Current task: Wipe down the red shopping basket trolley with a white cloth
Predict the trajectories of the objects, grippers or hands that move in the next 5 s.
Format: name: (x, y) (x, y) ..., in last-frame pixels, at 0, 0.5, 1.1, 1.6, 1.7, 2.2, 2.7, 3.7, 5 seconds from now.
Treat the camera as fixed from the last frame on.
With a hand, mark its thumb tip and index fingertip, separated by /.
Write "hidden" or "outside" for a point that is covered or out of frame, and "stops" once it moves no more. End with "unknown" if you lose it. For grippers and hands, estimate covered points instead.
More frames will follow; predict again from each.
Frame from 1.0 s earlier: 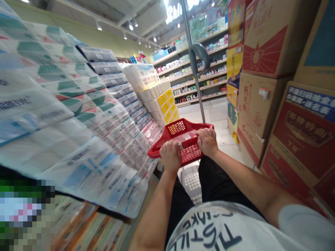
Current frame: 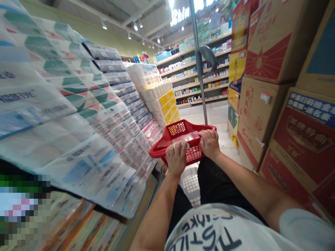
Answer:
white cloth: (187, 146) (189, 144) (188, 141) (182, 135) (184, 135) (194, 137) (193, 140) (188, 145) (190, 145)
left hand: (184, 150)/(185, 141) (188, 148)/(188, 140) (189, 146)/(187, 139) (181, 136)/(178, 125) (177, 137)/(175, 126) (183, 140)/(180, 135) (181, 142)/(179, 136) (180, 144)/(178, 138) (179, 144)/(178, 138)
right hand: (201, 139)/(198, 134) (201, 139)/(198, 134) (201, 139)/(197, 134) (185, 142)/(180, 132) (182, 146)/(177, 138) (196, 134)/(194, 132) (194, 137)/(191, 134) (192, 144)/(189, 138) (194, 144)/(188, 139)

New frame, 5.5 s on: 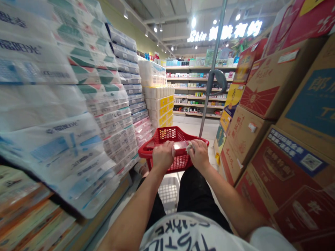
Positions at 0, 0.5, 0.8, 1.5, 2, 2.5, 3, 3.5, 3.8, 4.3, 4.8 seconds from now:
white cloth: (189, 148) (196, 148) (177, 150) (181, 150) (190, 149) (177, 148) (179, 147) (165, 156) (164, 155) (170, 152) (167, 153)
left hand: (174, 147)/(173, 141) (174, 147)/(173, 141) (174, 147)/(172, 142) (173, 147)/(172, 141) (174, 147)/(173, 141) (174, 147)/(173, 141) (165, 149)/(164, 142) (163, 156)/(163, 146) stops
right hand: (190, 149)/(187, 143) (198, 147)/(194, 142) (179, 154)/(175, 147) (183, 154)/(178, 147) (193, 150)/(189, 144) (183, 150)/(178, 143) (178, 149)/(177, 140) (169, 154)/(165, 150) (168, 152)/(165, 148) stops

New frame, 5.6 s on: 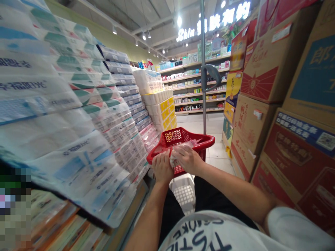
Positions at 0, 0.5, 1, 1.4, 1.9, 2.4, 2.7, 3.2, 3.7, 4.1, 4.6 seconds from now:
white cloth: (174, 158) (179, 152) (174, 156) (172, 159) (173, 158) (184, 150) (177, 155) (178, 151) (179, 154) (178, 152) (173, 151)
right hand: (178, 156)/(173, 152) (181, 151)/(176, 148) (178, 154)/(173, 150) (177, 155)/(173, 152) (178, 155)/(173, 152) (186, 147)/(182, 144) (182, 152)/(178, 148) (182, 147)/(177, 143) (182, 146)/(178, 144) (179, 150)/(177, 146) (175, 153)/(172, 151)

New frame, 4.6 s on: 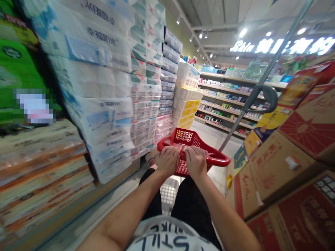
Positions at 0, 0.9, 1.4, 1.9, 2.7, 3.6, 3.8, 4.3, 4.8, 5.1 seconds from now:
left hand: (179, 156)/(181, 149) (181, 152)/(182, 145) (179, 147)/(180, 141) (175, 146)/(177, 139) (177, 146)/(178, 140) (177, 148)/(179, 141) stops
right hand: (187, 152)/(185, 149) (191, 150)/(188, 145) (190, 145)/(188, 141) (186, 149)/(183, 143) (185, 147)/(182, 142) (182, 147)/(181, 142) (185, 145)/(184, 142) stops

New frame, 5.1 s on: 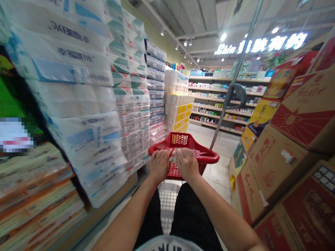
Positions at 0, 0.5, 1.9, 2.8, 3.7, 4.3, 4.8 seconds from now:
white cloth: (174, 157) (181, 155) (193, 156) (191, 156) (194, 159) stops
left hand: (170, 159)/(172, 151) (170, 159)/(172, 151) (190, 159)/(193, 152) (187, 159)/(191, 154) (189, 163)/(194, 156) (190, 162)/(194, 157) (192, 161)/(193, 156)
right hand: (178, 157)/(176, 151) (184, 154)/(182, 150) (199, 155)/(197, 158) (200, 156)/(198, 158) stops

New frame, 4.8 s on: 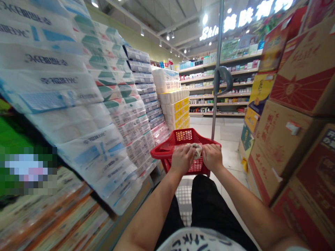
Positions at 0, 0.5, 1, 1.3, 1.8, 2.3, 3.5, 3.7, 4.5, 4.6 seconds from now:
white cloth: (196, 150) (192, 147) (188, 148) (187, 150) (191, 148) (194, 149) (190, 152) (186, 147) (194, 149) (194, 147)
left hand: (195, 154)/(196, 149) (191, 151)/(191, 148) (187, 152)/(187, 147) (186, 154)/(187, 148) (189, 153)/(189, 148) (194, 153)/(194, 148) (187, 158)/(190, 150) (185, 152)/(185, 147) (193, 153)/(194, 147) (192, 151)/(193, 145)

